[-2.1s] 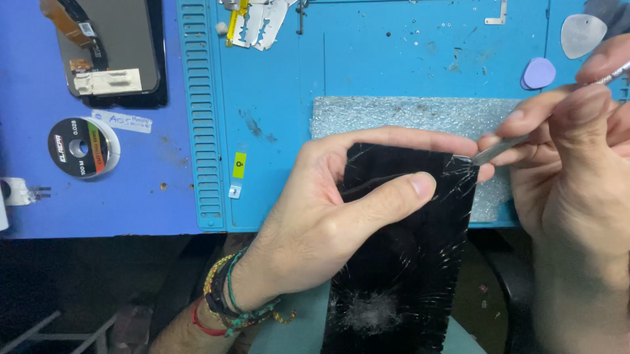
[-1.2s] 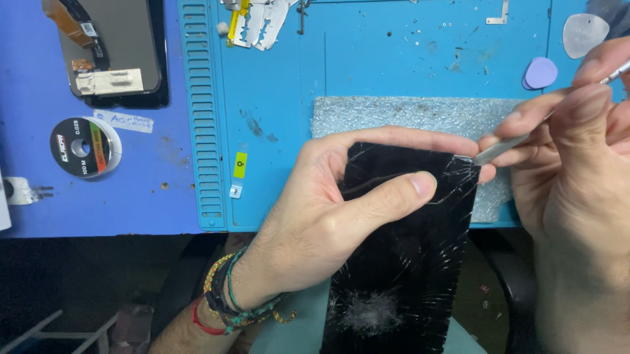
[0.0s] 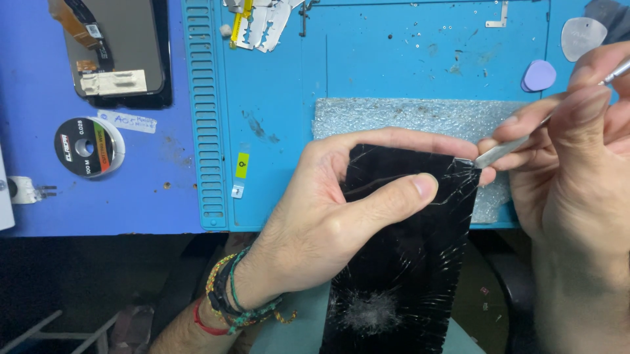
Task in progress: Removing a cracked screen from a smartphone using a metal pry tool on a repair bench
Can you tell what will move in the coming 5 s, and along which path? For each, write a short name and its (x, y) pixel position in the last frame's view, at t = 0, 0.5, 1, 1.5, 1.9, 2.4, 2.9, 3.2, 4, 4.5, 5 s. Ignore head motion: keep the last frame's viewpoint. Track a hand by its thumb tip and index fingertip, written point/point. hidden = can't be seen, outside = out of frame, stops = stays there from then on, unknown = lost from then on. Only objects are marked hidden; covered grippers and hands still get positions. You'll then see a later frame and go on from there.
smartphone with cracked screen: (400, 252) (399, 251) (399, 253) (399, 252) (398, 255) (398, 261) (403, 266) (402, 266) stops
metal pry tool: (595, 88) (596, 88) (597, 88) (597, 88) (600, 87) (602, 88) (610, 85) stops
left hand: (435, 181)/(468, 153) (436, 183)/(469, 154) (434, 182)/(470, 153) (434, 181)/(470, 153) (438, 182)/(470, 156) (439, 182)/(469, 156) (449, 186)/(483, 157) (447, 185)/(482, 157) (445, 185)/(483, 156) (446, 187)/(480, 157) (442, 183)/(473, 156)
right hand: (591, 92)/(572, 74) (593, 90)/(571, 73) (597, 89)/(574, 75) (594, 90)/(575, 78) (593, 85)/(578, 76) (591, 81)/(579, 77) (596, 78)/(577, 85) (598, 79)/(576, 84) (592, 81)/(579, 71) (592, 84)/(582, 73) (594, 87)/(584, 73)

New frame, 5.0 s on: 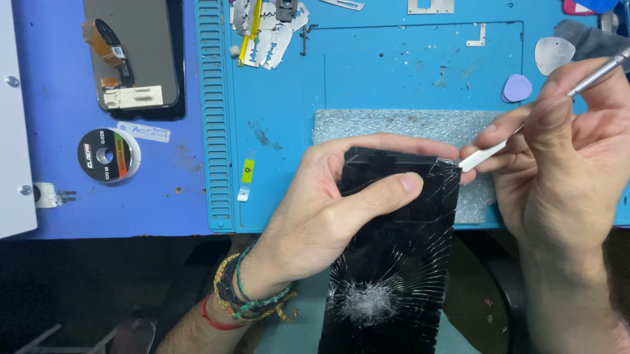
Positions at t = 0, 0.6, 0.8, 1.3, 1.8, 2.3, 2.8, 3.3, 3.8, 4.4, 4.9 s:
smartphone with cracked screen: (390, 251) (391, 252) (391, 252) (391, 253) (391, 253) (391, 253) (391, 253) (393, 253) (390, 265) (391, 266) (394, 262)
metal pry tool: (569, 94) (573, 96) (573, 95) (572, 96) (572, 96) (572, 96) (570, 96) (582, 91) (539, 170) (561, 169) outside
right hand: (556, 97)/(550, 85) (562, 96)/(551, 93) (559, 96)/(551, 90) (562, 96)/(552, 93) (561, 97)/(550, 92) (559, 98)/(549, 92) (555, 101)/(543, 98) (571, 92)/(558, 86) (460, 172)/(457, 162) (493, 141)/(504, 157) (581, 158)/(584, 157)

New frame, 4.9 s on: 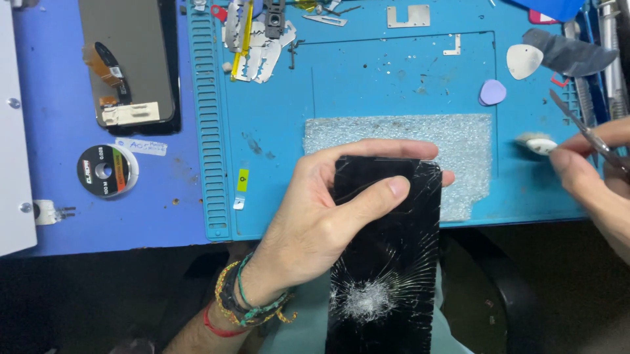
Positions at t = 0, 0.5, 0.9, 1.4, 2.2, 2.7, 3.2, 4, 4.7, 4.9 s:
metal pry tool: (612, 159) (538, 126) (555, 114) (549, 116) (610, 155) (549, 98) (546, 98) (535, 95) stops
right hand: (557, 153)/(560, 152) (495, 125)/(504, 119) (491, 130)/(543, 123) (524, 118)/(522, 110) outside/(542, 137) (519, 112)/(520, 95) (507, 116)/(511, 104) (499, 119)/(497, 108) stops

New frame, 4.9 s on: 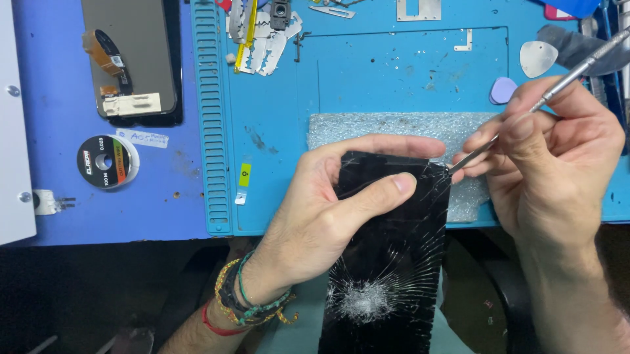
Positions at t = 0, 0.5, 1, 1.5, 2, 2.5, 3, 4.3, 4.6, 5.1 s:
metal pry tool: (548, 95) (547, 94) (608, 120) (490, 151) (475, 155) (493, 160) (564, 94) (543, 58) (563, 69) (590, 124)
white cleaning brush: (590, 146) (590, 146) (590, 146) (590, 146) (590, 146) (590, 146) (590, 146) hidden (550, 121) (550, 117)
right hand: (513, 116)/(506, 109) (510, 120)/(504, 112) (585, 124)/(565, 117) (446, 173)/(449, 166) (449, 171)/(461, 181) (471, 173)/(477, 175) (535, 101)/(545, 94) (514, 57)/(524, 52) (526, 74)/(541, 62) (535, 127)/(547, 121)

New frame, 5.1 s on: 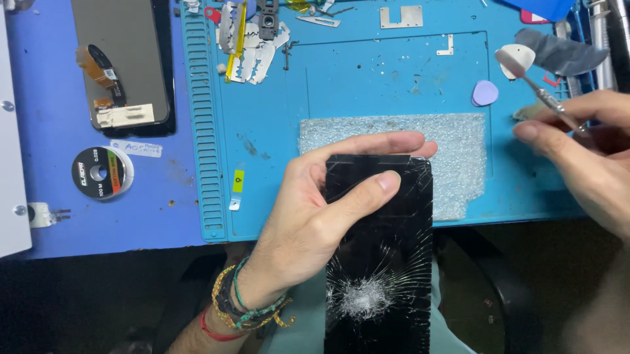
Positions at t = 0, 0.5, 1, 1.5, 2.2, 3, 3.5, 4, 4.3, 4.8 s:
metal pry tool: (568, 120) (605, 121) (540, 93) (524, 94) (521, 88) (522, 88) (518, 90) (519, 91) (523, 92) (544, 107)
left hand: (398, 177)/(422, 139) (401, 177)/(424, 146) (401, 176)/(424, 152) (397, 178)/(417, 148) (399, 175)/(422, 153) stops
right hand: (517, 125)/(528, 119) outside/(591, 102) (519, 102)/(526, 83) (511, 104)/(505, 90) (516, 97)/(504, 81) (512, 103)/(502, 83) (505, 102)/(498, 82) (506, 102)/(499, 87) (513, 104)/(506, 85) (529, 121)/(515, 99)

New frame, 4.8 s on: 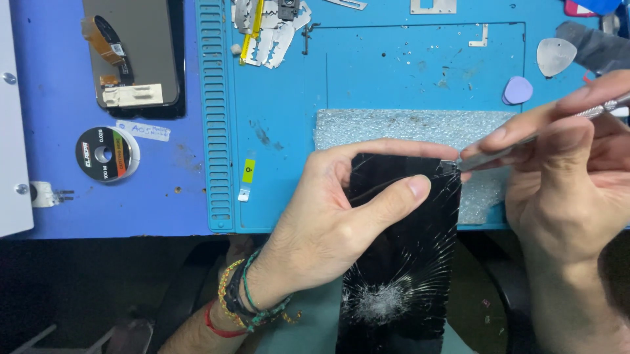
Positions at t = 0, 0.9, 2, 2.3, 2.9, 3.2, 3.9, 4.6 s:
right hand: (578, 126)/(560, 100) (574, 116)/(567, 95) (565, 118)/(561, 100) (563, 118)/(561, 103) (571, 115)/(562, 98) (571, 115)/(565, 99) (564, 124)/(559, 106) (566, 115)/(560, 97)

